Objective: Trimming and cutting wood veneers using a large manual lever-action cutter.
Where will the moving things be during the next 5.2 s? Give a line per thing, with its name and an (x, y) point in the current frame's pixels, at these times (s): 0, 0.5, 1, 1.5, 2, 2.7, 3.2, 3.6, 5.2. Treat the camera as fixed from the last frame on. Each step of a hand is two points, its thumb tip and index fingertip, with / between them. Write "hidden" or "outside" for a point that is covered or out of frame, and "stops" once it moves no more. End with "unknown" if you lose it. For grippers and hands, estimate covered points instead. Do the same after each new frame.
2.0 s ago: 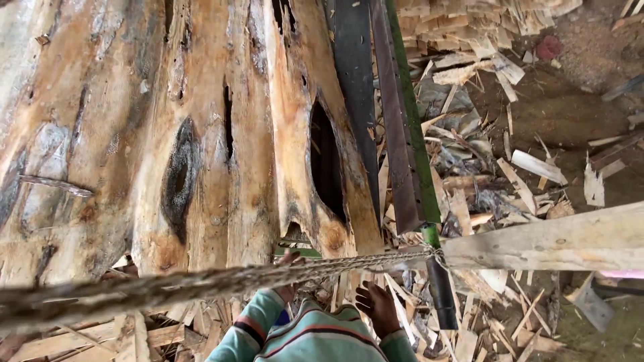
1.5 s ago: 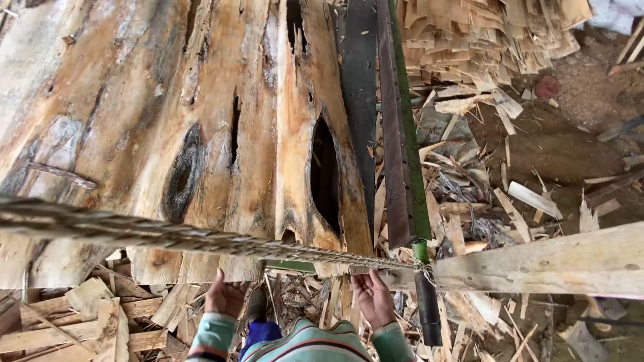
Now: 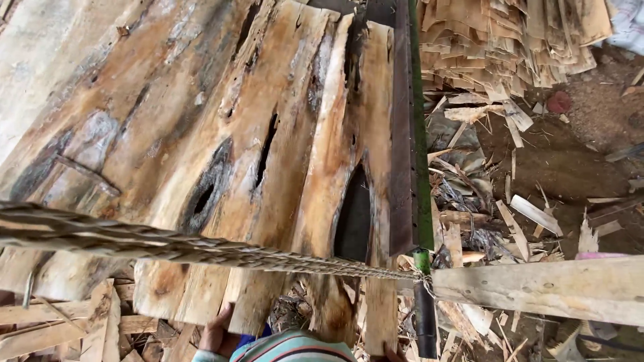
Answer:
narrow veneer sheet with dark knot: (287, 166) (277, 184) (278, 182) (284, 178) (282, 185) (285, 190) (289, 183) (297, 186) (306, 178)
wide stained veneer sheet: (116, 141) (116, 141) (116, 141) (116, 141) (116, 141) (116, 141) (116, 141) (115, 170) (151, 168)
left hand: (227, 305)/(239, 298) (217, 347)/(230, 337) outside (195, 317)/(204, 304) (214, 359)/(219, 336) (220, 328)/(227, 317) (214, 342)/(249, 327) (111, 318)/(133, 303) (211, 353)/(211, 335)

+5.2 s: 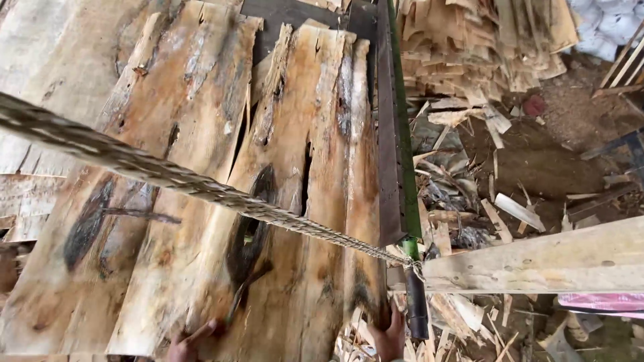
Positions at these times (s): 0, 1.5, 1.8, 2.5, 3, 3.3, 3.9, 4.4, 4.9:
narrow veneer sheet with dark knot: (302, 186) (296, 174) (304, 178) (313, 165) (314, 161) (311, 164) (289, 151) (282, 158) (321, 163)
wide stained veneer sheet: (161, 176) (164, 174) (185, 174) (179, 169) (172, 172) (152, 164) (143, 187) (118, 197) (92, 210)
left hand: (211, 361)/(211, 342) (256, 194)/(248, 177) (268, 172)/(270, 158) (269, 166)/(272, 156) (260, 161)/(269, 152) (222, 148)/(224, 141) (237, 139)/(236, 132) (242, 220)/(228, 195) (220, 228)/(216, 210)
right hand: (370, 324)/(395, 301) (273, 261)/(282, 234) (269, 245)/(281, 219) (268, 191)/(268, 172) (264, 192)/(269, 180) (261, 191)/(264, 175) (236, 222)/(245, 205) (233, 244)/(237, 218) (268, 244)/(263, 221)

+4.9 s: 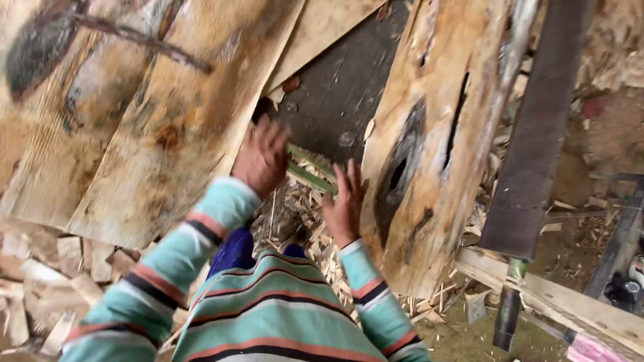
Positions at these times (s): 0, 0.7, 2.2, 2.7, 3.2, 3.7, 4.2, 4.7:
narrow veneer sheet with dark knot: (443, 131) (447, 148) (395, 128) (399, 132) (400, 131) (392, 120) (403, 98) (414, 97)
wide stained veneer sheet: (146, 75) (215, 33) stops
green cutter lever with long blade: (535, 141) (535, 141) (517, 150) (515, 152) (515, 155) (486, 144) (517, 159) (518, 163)
left hand: (286, 153)/(288, 127) (359, 228)/(367, 210) (293, 167)/(291, 163) (305, 169)/(304, 165) (304, 175)/(306, 171) (296, 170)/(302, 168) (309, 149)/(313, 148) (316, 147)/(319, 144)
right hand: (328, 190)/(336, 164) (415, 281)/(426, 269) (499, 339)/(501, 319) (494, 335)/(496, 312) (483, 334)/(489, 307) (429, 303)/(445, 291) (469, 322)/(483, 302) (468, 309)/(480, 290)

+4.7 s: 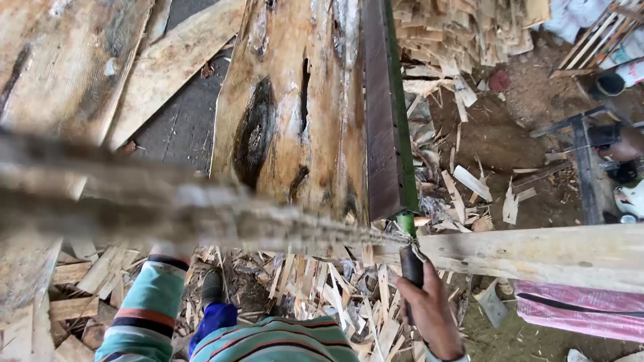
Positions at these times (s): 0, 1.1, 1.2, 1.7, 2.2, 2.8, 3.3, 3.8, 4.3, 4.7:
narrow veneer sheet with dark knot: (292, 116) (266, 145) (266, 155) (276, 161) (301, 153) (272, 141) (274, 154) (278, 161) (290, 152) (295, 169)
green cutter lever with long blade: (387, 131) (372, 140) (372, 140) (372, 140) (372, 140) (372, 140) (374, 138) (376, 134) (381, 134) (381, 140)
left hand: (224, 186)/(229, 183) (184, 250)/(188, 246) (185, 255)/(188, 253) (204, 250)/(206, 245) (278, 244)/(298, 245) (193, 256)/(203, 248) (200, 283)/(207, 253) (211, 249)/(224, 229) (226, 255)/(234, 230) (229, 255)/(232, 233)
right hand: (388, 274)/(404, 254) (346, 282)/(337, 275) (318, 297)/(314, 288) (312, 274)/(325, 259) (254, 264)/(260, 269) (307, 302)/(314, 280) (368, 298)/(378, 283) (375, 295)/(380, 271) (380, 298)/(385, 289) (379, 300)/(384, 293)

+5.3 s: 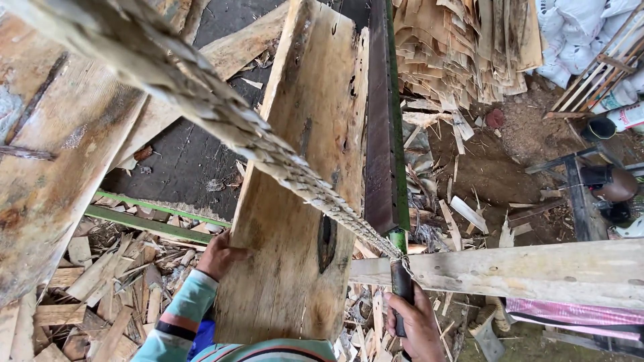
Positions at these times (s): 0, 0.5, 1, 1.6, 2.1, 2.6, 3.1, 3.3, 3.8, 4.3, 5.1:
narrow veneer sheet with dark knot: (305, 171) (303, 162) (310, 152) (294, 146) (307, 132) (306, 126) (300, 162) (300, 165) (301, 169) (305, 156) (307, 168)
green cutter lever with long blade: (385, 151) (379, 142) (386, 133) (363, 136) (369, 147) (416, 141) (390, 155) (409, 162) stops
left hand: (246, 255)/(249, 233) (247, 242)/(250, 224) (248, 228)/(252, 215) (245, 216)/(244, 197) (261, 176)/(263, 163) (254, 181)/(253, 172) (240, 233)/(241, 224) (236, 211)/(242, 209) (227, 203)/(240, 194) (244, 205)/(245, 201) (244, 195)/(244, 192)
right hand: (387, 294)/(390, 285) (384, 286)/(387, 276) (387, 284)/(394, 283) (355, 284)/(366, 275) (350, 296)/(361, 286) (384, 280)/(393, 280) (379, 283)/(371, 283) (373, 287)/(366, 282) (327, 304)/(329, 292) (329, 296)/(330, 285) (331, 294)/(332, 283)

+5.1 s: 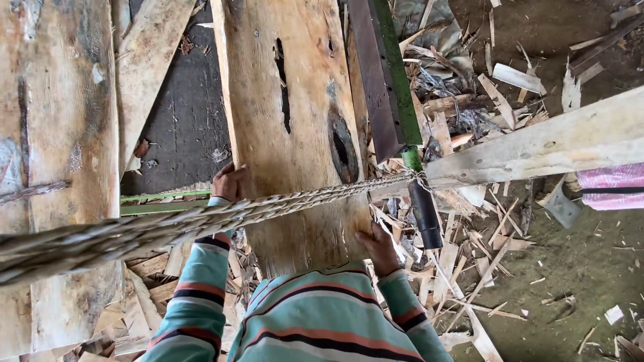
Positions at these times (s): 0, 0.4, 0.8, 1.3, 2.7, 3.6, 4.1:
narrow veneer sheet with dark knot: (294, 116) (290, 117) (290, 117) (292, 117) (282, 107) (283, 116) (282, 117)
thin veneer offcut strip: hidden (359, 118) (361, 103) (361, 89) hidden hidden (404, 211)
left hand: (243, 166)/(243, 162) (238, 165)/(243, 157) (228, 167)/(234, 159) (186, 183)/(194, 173) (225, 160)/(231, 150) (200, 158)/(208, 148) (225, 172)/(230, 164)
right hand: (357, 234)/(357, 223) (370, 201)/(367, 194) (358, 192)/(349, 192) (376, 173)/(362, 173) (354, 170)/(352, 157) (357, 186)/(350, 187) (379, 232)/(402, 222)

